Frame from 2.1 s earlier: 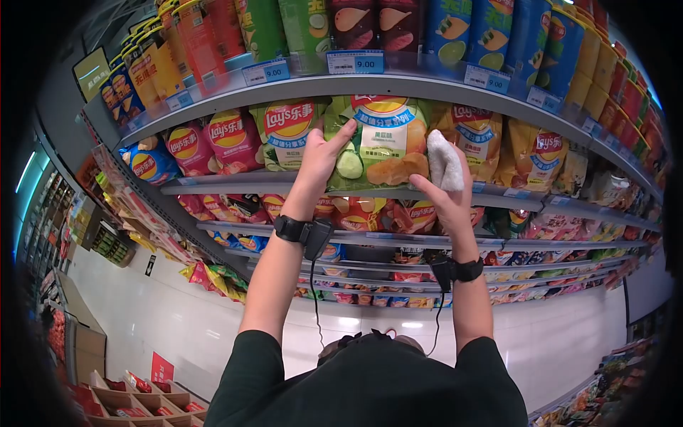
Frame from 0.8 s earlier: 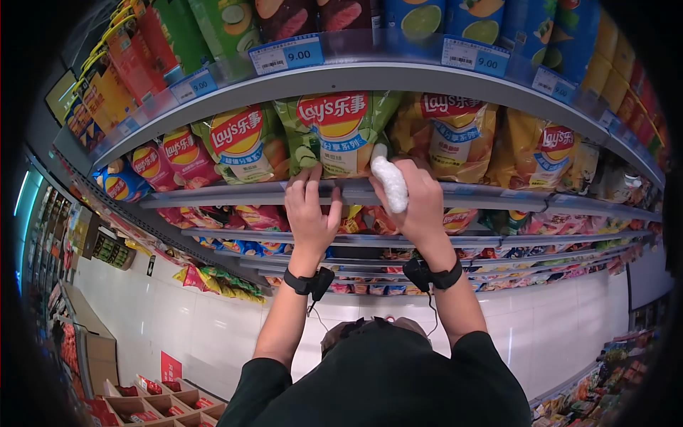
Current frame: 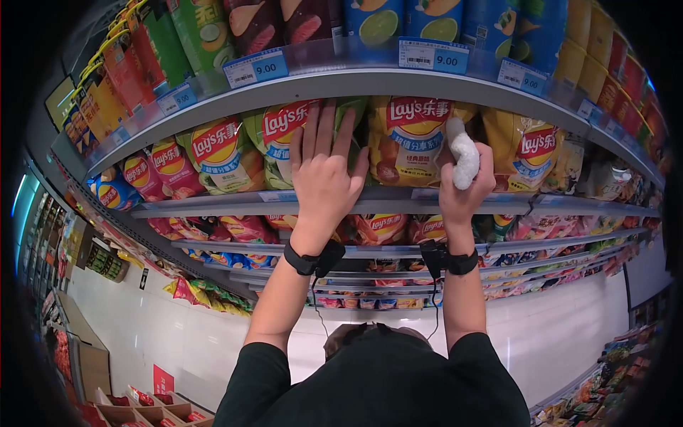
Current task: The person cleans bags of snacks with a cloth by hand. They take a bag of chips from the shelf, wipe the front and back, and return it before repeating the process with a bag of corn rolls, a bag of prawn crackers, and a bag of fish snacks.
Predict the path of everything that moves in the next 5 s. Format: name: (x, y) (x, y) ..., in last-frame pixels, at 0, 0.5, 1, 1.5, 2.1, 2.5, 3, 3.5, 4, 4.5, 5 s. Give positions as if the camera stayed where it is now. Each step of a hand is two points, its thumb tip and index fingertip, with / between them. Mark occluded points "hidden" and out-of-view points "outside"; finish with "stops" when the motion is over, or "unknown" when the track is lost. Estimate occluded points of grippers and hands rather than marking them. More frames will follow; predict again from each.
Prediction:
white cloth: (463, 156) (476, 172) (485, 184) (508, 180) (517, 171) (556, 224) (513, 274) (413, 276) (305, 416) outside (474, 426)
yellow Lay's chip bag: (414, 139) (414, 139) (414, 139) (431, 144) (429, 150) (441, 166) (410, 305) (313, 303) (282, 352) (327, 382) (388, 392)
left hand: (362, 151)/(352, 113) (368, 136)/(348, 105) (410, 141)/(379, 109) (400, 114)/(385, 105) (387, 159)/(380, 150) (362, 179)/(343, 149) (362, 384)/(402, 303) (297, 353)/(321, 324) (268, 389)/(284, 372) (315, 419)/(322, 396) (367, 423)/(392, 409)
right hand: (452, 157)/(463, 144) (457, 165)/(472, 163) (465, 177)/(478, 174) (497, 168)/(512, 159) (503, 160)/(514, 149) (533, 207)/(552, 197) (486, 256)/(500, 254) (422, 282)/(429, 252) (310, 426)/(295, 413) outside outside/(472, 420)

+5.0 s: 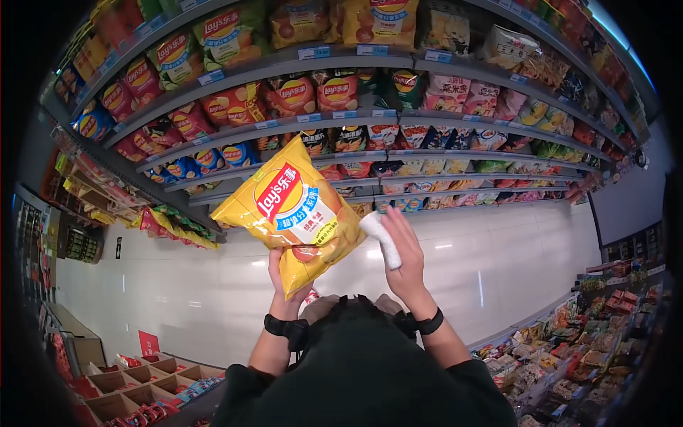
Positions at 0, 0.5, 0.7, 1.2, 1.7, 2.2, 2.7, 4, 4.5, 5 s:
white cloth: (382, 238) (384, 292) (385, 302) (416, 290) (418, 284) (429, 296) (444, 311) (390, 342) (423, 303) (394, 337)
yellow Lay's chip bag: (293, 213) (344, 218) (345, 225) (346, 246) (361, 286) (368, 305) (391, 306) (350, 289) (360, 302) (360, 303)
left hand: (272, 243)/(296, 227) (339, 256)/(362, 243) (336, 262)/(364, 246) (340, 293)/(364, 277) (359, 322)/(359, 295) (343, 334)/(345, 304) (356, 325)/(347, 295) (347, 310)/(342, 278) (332, 307)/(348, 283) (355, 310)/(358, 285)
right hand: (377, 249)/(372, 222) (389, 312)/(373, 297) (392, 319)/(377, 312) (410, 300)/(416, 270) (410, 296)/(419, 268) (419, 298)/(404, 279) (411, 323)/(420, 289) (386, 350)/(383, 332) (408, 316)/(421, 284) (387, 350)/(383, 326)

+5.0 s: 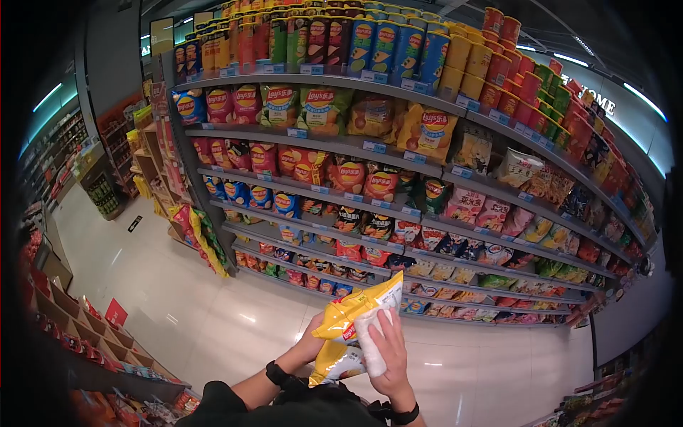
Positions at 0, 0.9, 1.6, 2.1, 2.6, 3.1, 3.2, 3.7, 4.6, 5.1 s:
white cloth: (371, 339) (336, 264) (291, 223) (253, 222) (238, 238) (297, 205) (312, 201) (338, 175) (374, 140) (389, 149)
yellow Lay's chip bag: (350, 326) (318, 251) (298, 223) (278, 220) (268, 219) (272, 202) (279, 195) (354, 152) (374, 123) (372, 125)
left hand: (346, 324)/(354, 310) (296, 246)/(305, 236) (276, 216)/(306, 222) (251, 217)/(281, 222) (243, 209)/(269, 206) (259, 198)/(273, 193) (258, 185)/(282, 182) (343, 153)/(335, 136) (358, 138)/(358, 121) (356, 142)/(352, 126)
right hand: (362, 352)/(367, 325) (331, 274)/(339, 247) (285, 231)/(294, 204) (252, 235)/(250, 209) (244, 250)/(228, 233) (296, 217)/(295, 199) (307, 210)/(310, 192) (351, 189)/(358, 184) (381, 132)/(375, 131) (389, 154)/(393, 145)

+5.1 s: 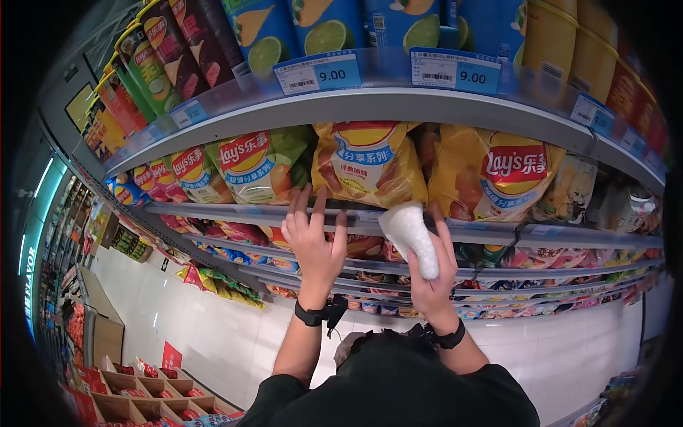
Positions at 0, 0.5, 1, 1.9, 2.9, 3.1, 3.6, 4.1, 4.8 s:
white cloth: (411, 237) (399, 229) (433, 258) (538, 180) (533, 393) (484, 380) (283, 413) outside outside
yellow Lay's chip bag: (496, 176) (496, 176) (496, 176) (476, 174) (484, 325) (413, 323) (361, 388) (306, 421) (308, 400)
left hand: (340, 217)/(324, 189) (339, 226)/(322, 207) (391, 179)/(390, 135) (490, 181)/(450, 119) (429, 403)/(449, 312) (390, 365)/(362, 310) (304, 393)/(300, 359) (277, 421)/(285, 403) (253, 409)/(258, 390)
right hand: (411, 249)/(418, 225) (411, 248)/(414, 226) (437, 273)/(442, 252) (546, 201)/(546, 178) (515, 395)/(543, 363) (476, 403)/(514, 364) (288, 422)/(281, 410) outside outside

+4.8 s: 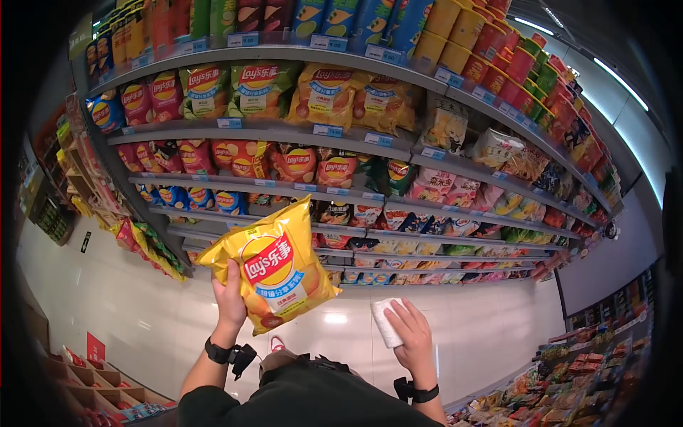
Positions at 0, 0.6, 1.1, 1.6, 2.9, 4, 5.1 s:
white cloth: (387, 321) (413, 295) (353, 319) (331, 321) (384, 292) hidden (366, 343)
yellow Lay's chip bag: (272, 267) (302, 284) (336, 257) (337, 260) (327, 300) (344, 314) (338, 292)
left hand: (228, 263)/(230, 252) (262, 279)/(264, 268) (292, 248)/(296, 235) (296, 260)/(301, 249) (292, 295)/(290, 281) (332, 295)/(302, 270) (332, 323)/(325, 296)
right hand: (395, 331)/(387, 312) (415, 304)/(420, 281) (352, 331)/(345, 316) (338, 331)/(324, 316) (372, 299)/(383, 271) (359, 316)/(341, 316) (361, 355)/(362, 330)

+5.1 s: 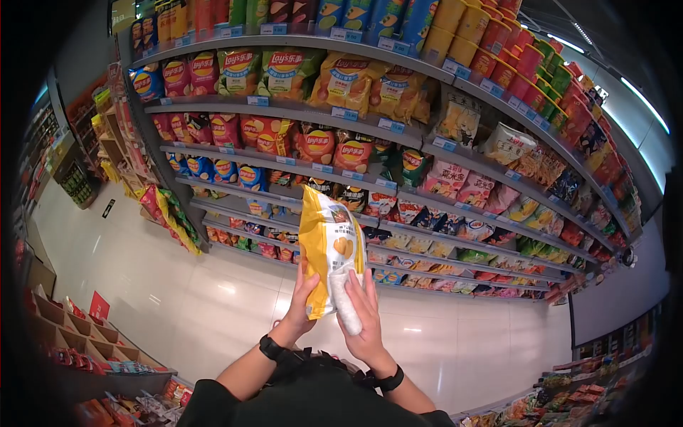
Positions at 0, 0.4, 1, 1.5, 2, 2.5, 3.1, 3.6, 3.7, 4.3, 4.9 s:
white cloth: (346, 299) (381, 314) (347, 299) (380, 218) (355, 205) (397, 191) (443, 146) (447, 112) (443, 106) (442, 103) (425, 126)
yellow Lay's chip bag: (330, 250) (336, 268) (341, 259) (338, 261) (326, 241) (351, 198) (424, 125) (416, 109) (413, 106) (405, 102) (403, 105)
left hand: (318, 276)/(318, 254) (300, 287)/(329, 278) (310, 273)/(324, 259) (320, 259)/(330, 243) (310, 234)/(318, 222) (331, 197)/(334, 188) (430, 155)/(412, 114) (404, 138)/(413, 117) (397, 131)/(408, 114) (399, 121)/(412, 113) (404, 123)/(413, 111)
right hand: (339, 311)/(343, 284) (377, 321)/(384, 298) (343, 317)/(340, 289) (373, 228)/(383, 207) (347, 214)/(360, 191) (392, 197)/(402, 183) (433, 147)/(434, 134) (432, 108)/(427, 104) (428, 102)/(425, 96) (430, 102)/(433, 97) (429, 133)/(434, 123)

